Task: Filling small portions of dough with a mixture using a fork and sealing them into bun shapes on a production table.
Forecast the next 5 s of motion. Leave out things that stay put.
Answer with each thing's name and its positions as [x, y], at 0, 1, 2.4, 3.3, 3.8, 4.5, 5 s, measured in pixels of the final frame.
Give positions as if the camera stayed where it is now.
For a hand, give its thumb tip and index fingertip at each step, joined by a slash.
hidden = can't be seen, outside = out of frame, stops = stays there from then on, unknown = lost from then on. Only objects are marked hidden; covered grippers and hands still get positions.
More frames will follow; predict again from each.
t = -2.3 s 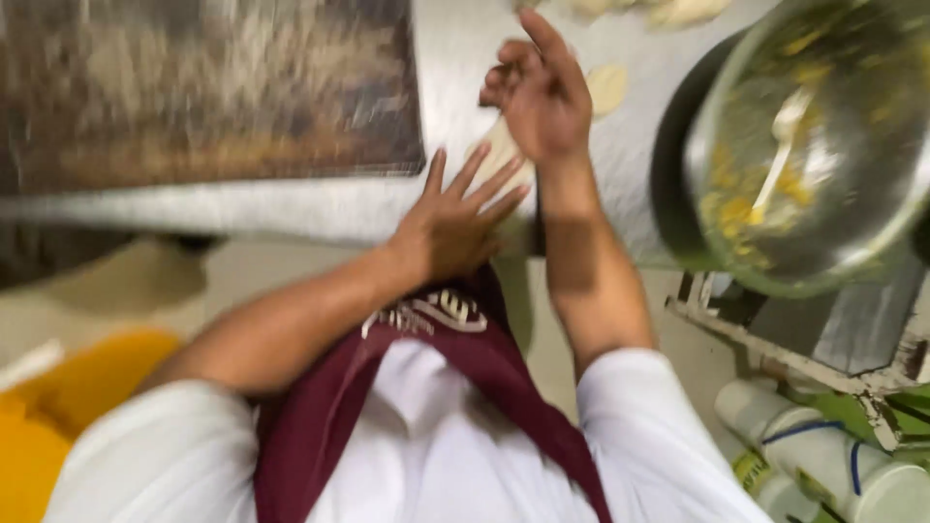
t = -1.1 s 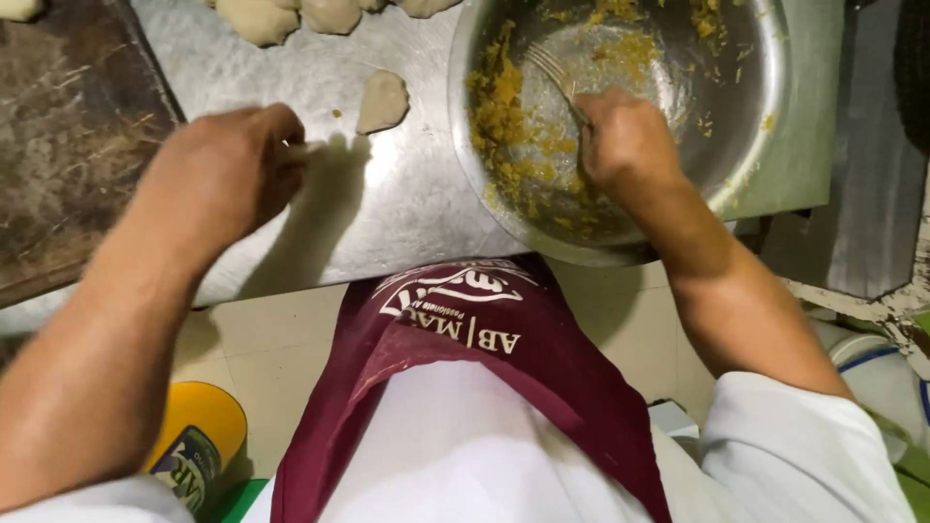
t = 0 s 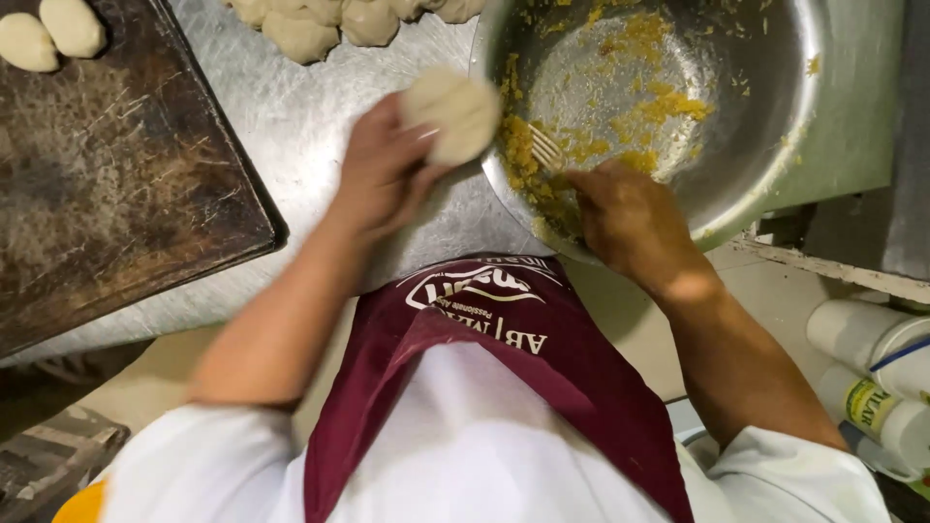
metal fork: [559, 163] [649, 145] [633, 179] [586, 113] stops
small dough portion: [450, 116] [580, 108] [494, 153] [368, 261] [358, 251] [371, 251] [365, 276]
left hand: [431, 134]/[438, 91] [555, 65]/[573, 84] [485, 145]/[493, 127] [368, 258]/[372, 222] [374, 259]/[364, 243] [371, 238]/[348, 205] [33, 319]/outside
right hand: [573, 194]/[553, 181] [684, 196]/[676, 168] [662, 232]/[657, 201] [376, 276]/[375, 264] [380, 248]/[373, 245] [377, 227]/[355, 225] [370, 276]/[376, 262]

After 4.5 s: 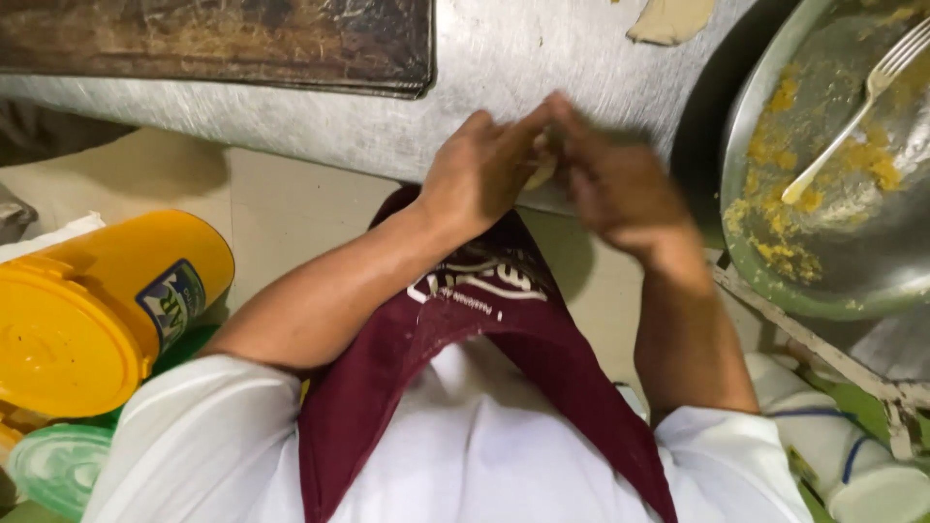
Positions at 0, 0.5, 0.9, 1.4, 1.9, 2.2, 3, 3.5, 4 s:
metal fork: [857, 116] [857, 116] [857, 116] [857, 116] [857, 116] [857, 116] [835, 121] [852, 128] [812, 226]
small dough portion: [541, 164] [508, 188] outside outside hidden hidden hidden hidden hidden
small dough portion: [671, 17] [671, 17] [671, 17] [671, 17] [567, 98] [577, 108] [604, 135] [683, 221] [703, 268]
left hand: [544, 148]/[561, 98] [139, 64]/outside outside outside [470, 160]/[504, 124] [547, 155]/[570, 133] [598, 156]/[604, 126] [694, 220]/[706, 217] [707, 285]/[723, 281]
right hand: [570, 140]/[540, 125] [511, 190]/[526, 177] outside outside [578, 112]/[582, 67] [587, 84]/[604, 36] [825, 133]/[834, 135] [872, 187]/[870, 186] [814, 275]/[821, 265]

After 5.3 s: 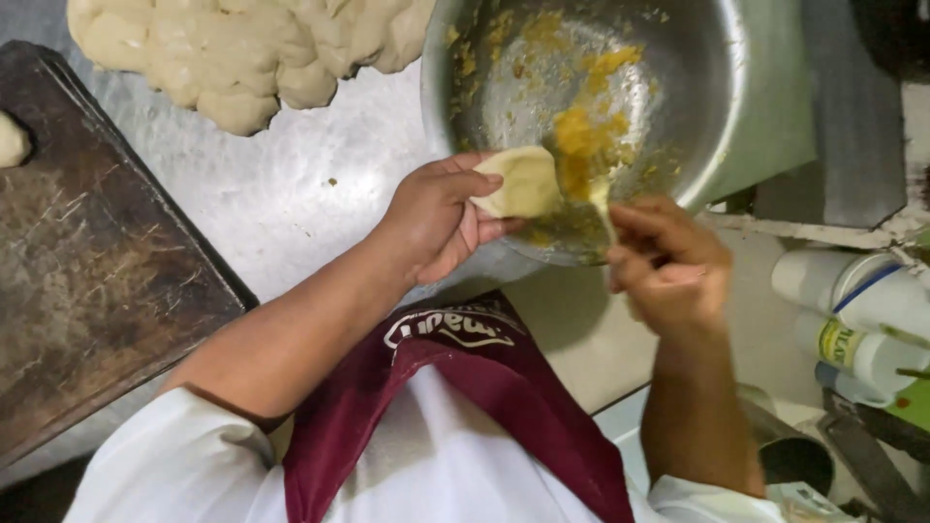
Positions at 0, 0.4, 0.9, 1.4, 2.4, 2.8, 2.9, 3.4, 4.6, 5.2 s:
metal fork: [603, 211] [595, 207] [583, 91] [574, 94] stops
small dough portion: [517, 182] [536, 162] [516, 161] [538, 147] [326, 277] [324, 273] [327, 267] [330, 304] hidden hidden
left hand: [496, 179]/[510, 162] [511, 137]/[531, 145] [496, 134]/[510, 125] [520, 127]/[528, 113] [325, 272]/[321, 282] [319, 268]/[310, 235] [331, 265]/[319, 234] outside [3, 271]/outside [179, 187]/[151, 153]
right hand: [606, 245]/[613, 213] [608, 258]/[611, 241] [584, 144]/[567, 127] [566, 152]/[564, 137] [359, 267]/[352, 268] [343, 253]/[328, 217] [348, 258]/[319, 222] [334, 305]/[338, 290] outside outside

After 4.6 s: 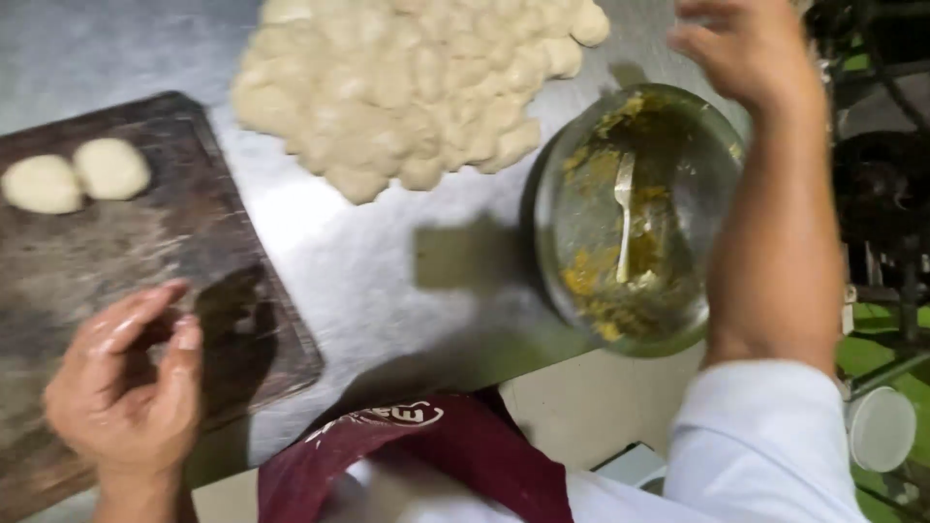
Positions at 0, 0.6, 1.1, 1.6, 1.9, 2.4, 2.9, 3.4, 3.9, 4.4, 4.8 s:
metal fork: [623, 215] [623, 215] [623, 215] [623, 215] [623, 215] [623, 215] [623, 215] [675, 218] [643, 301] [623, 293] [665, 264]
small dough portion: hidden hidden outside [716, 255] [407, 344] [401, 333] [429, 317] [475, 361] [579, 345] [584, 339] [542, 291]
left hand: [181, 316]/[164, 306] [391, 258]/[378, 225] [354, 290]/[338, 261] [345, 374]/[343, 338] [359, 408]/[371, 387] [428, 389]/[421, 336] [419, 338]/[404, 323] [473, 380]/[472, 348] [578, 348]/[587, 332] [589, 343]/[597, 331] [545, 296]/[544, 271]
right hand: [668, 32]/[675, 10] outside outside [611, 329]/[615, 282] [444, 365]/[429, 333] [417, 287]/[403, 264] [652, 228]/[654, 229] [725, 246]/[712, 237] [679, 339]/[663, 323] [649, 328]/[637, 307] [699, 297]/[683, 278]

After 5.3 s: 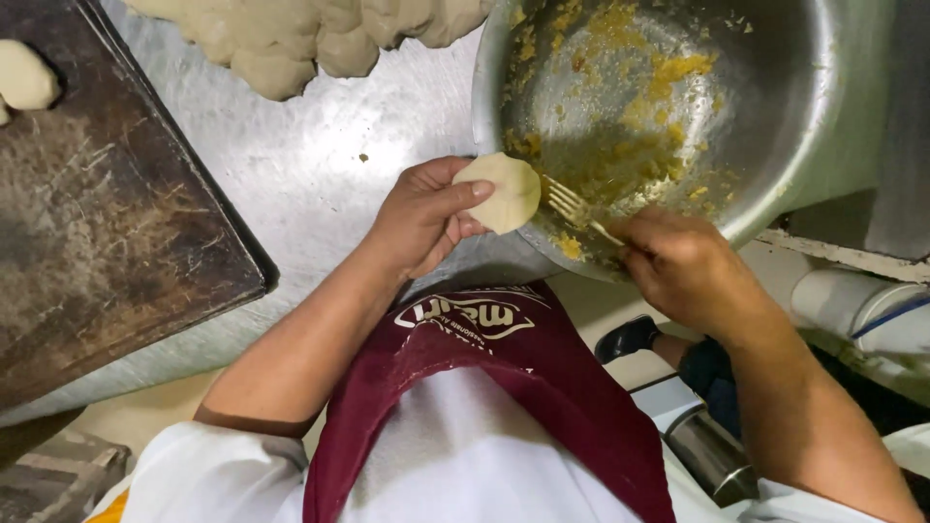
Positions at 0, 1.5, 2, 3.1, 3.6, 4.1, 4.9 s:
metal fork: [586, 218] [614, 97] stops
small dough portion: [497, 192] [372, 247] [401, 234] [387, 241] [26, 231] outside outside
left hand: [485, 187]/[493, 174] [352, 310]/[331, 219] [379, 245]/[368, 253] [304, 267]/[258, 216] outside outside [216, 215]/[202, 190]
right hand: [624, 248]/[606, 224] [370, 281]/[350, 265] [396, 255]/[385, 249] [372, 259]/[373, 236] outside [142, 201]/[108, 175] outside

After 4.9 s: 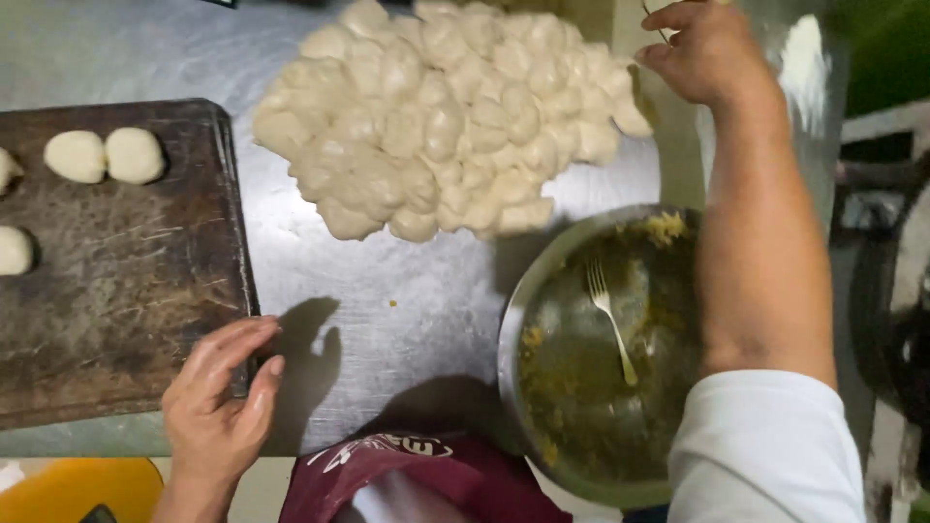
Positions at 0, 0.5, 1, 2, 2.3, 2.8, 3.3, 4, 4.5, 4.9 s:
small dough portion: hidden outside [380, 393] [396, 374] [485, 515] [610, 339] [545, 364] [648, 443] [501, 414] [380, 396]
left hand: [269, 356]/[268, 331] [303, 360]/[304, 327] [344, 407]/[350, 376] [343, 398]/[346, 369] [403, 400]/[404, 367] [519, 424]/[507, 366] [537, 397]/[537, 372] [569, 458]/[576, 399] [456, 410]/[476, 388] [334, 427]/[346, 393]
right hand: [643, 52]/[646, 26] [673, 23]/[677, 7] [397, 421]/[399, 383] [436, 385]/[411, 376] [505, 514]/[501, 494] [611, 354]/[604, 336] [549, 377]/[536, 363] [680, 438]/[654, 422] [538, 409]/[519, 383] [416, 387]/[413, 360]

